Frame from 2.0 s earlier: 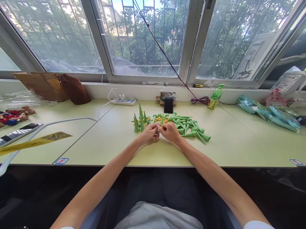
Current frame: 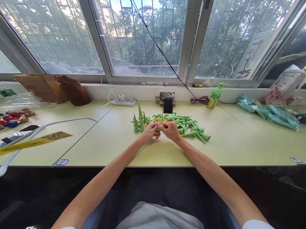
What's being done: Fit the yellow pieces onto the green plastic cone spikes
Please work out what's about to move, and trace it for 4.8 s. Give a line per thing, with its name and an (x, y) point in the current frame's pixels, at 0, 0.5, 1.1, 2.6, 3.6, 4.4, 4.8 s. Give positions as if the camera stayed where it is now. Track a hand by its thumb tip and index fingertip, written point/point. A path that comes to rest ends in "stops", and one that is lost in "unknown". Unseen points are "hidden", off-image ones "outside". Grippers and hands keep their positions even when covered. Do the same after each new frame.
green plastic cone spike: (162, 120) (159, 119) (155, 122) (153, 125) hidden hidden hidden
small yellow plastic piece: hidden hidden hidden (163, 126) (159, 122) (158, 120) (162, 121)
left hand: (162, 123)/(162, 129) (164, 127)/(162, 125) (157, 129)/(157, 128) (157, 123)/(158, 125) (158, 121)/(159, 123) (158, 121)/(157, 126) (157, 121)/(155, 127)
right hand: (157, 123)/(167, 130) (161, 119)/(166, 129) (165, 115)/(168, 126) (165, 129)/(162, 128) (159, 124)/(160, 126) (159, 123)/(160, 124) (162, 120)/(163, 122)

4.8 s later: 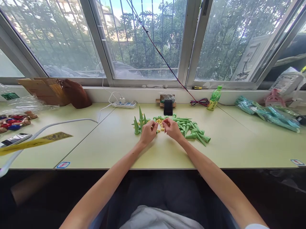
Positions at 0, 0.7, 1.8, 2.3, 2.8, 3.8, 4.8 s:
left hand: (158, 123)/(156, 129) (157, 126)/(156, 123) (157, 128)/(156, 127) (158, 130)/(157, 127) (160, 130)/(159, 127) (159, 125)/(156, 125) (161, 127)/(156, 125)

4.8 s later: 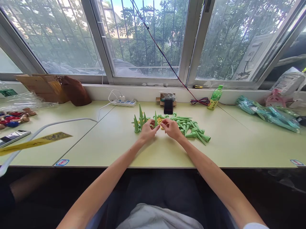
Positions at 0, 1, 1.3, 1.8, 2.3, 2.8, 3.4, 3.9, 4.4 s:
green plastic cone spike: (156, 120) (156, 120) (156, 120) (156, 121) (157, 121) (157, 122) (159, 124) stops
left hand: (160, 126)/(156, 124) (160, 126)/(156, 124) (160, 125)/(156, 124) (161, 126)/(156, 125) (160, 126)/(156, 125) (161, 128)/(157, 126) (165, 127)/(161, 128) stops

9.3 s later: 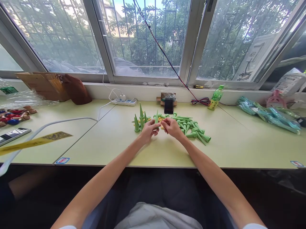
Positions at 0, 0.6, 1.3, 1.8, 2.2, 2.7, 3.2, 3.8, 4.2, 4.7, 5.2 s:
green plastic cone spike: (157, 119) (157, 118) (158, 119) (159, 119) (159, 120) (158, 119) (159, 119) (160, 123) (160, 125) (163, 123) (152, 123)
left hand: (163, 124)/(159, 124) (163, 125)/(160, 123) (164, 126)/(161, 123) (164, 126)/(162, 123) (165, 127)/(163, 123) (163, 122)/(160, 125) (165, 125)/(162, 123) (165, 126)/(161, 129) (163, 126)/(162, 126) (166, 136)/(167, 138) (166, 137)/(166, 141)
right hand: (160, 121)/(163, 125) (161, 120)/(164, 126) (162, 119)/(165, 127) (162, 119)/(165, 128) (162, 118)/(166, 128) (162, 120)/(163, 126) (163, 119)/(165, 127) (164, 117)/(164, 121) (163, 119)/(166, 123) (165, 119)/(165, 121) (151, 116)/(154, 120)

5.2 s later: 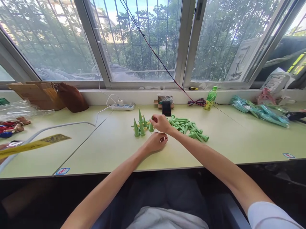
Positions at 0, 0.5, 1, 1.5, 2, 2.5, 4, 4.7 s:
green plastic cone spike: hidden hidden hidden hidden (153, 125) (157, 129) (166, 128) (166, 127)
left hand: (166, 139)/(166, 143) (166, 143)/(167, 145) (167, 143)/(168, 145) (167, 144)/(168, 146) (167, 143)/(168, 146) (167, 143)/(167, 145) (160, 133)/(162, 132) (161, 131)/(162, 128)
right hand: (149, 119)/(153, 123) (146, 125)/(150, 128) (150, 114)/(151, 118) (148, 124)/(142, 123) (155, 122)/(149, 122) (160, 123)/(156, 124) (169, 124)/(164, 122) (172, 123)/(166, 121)

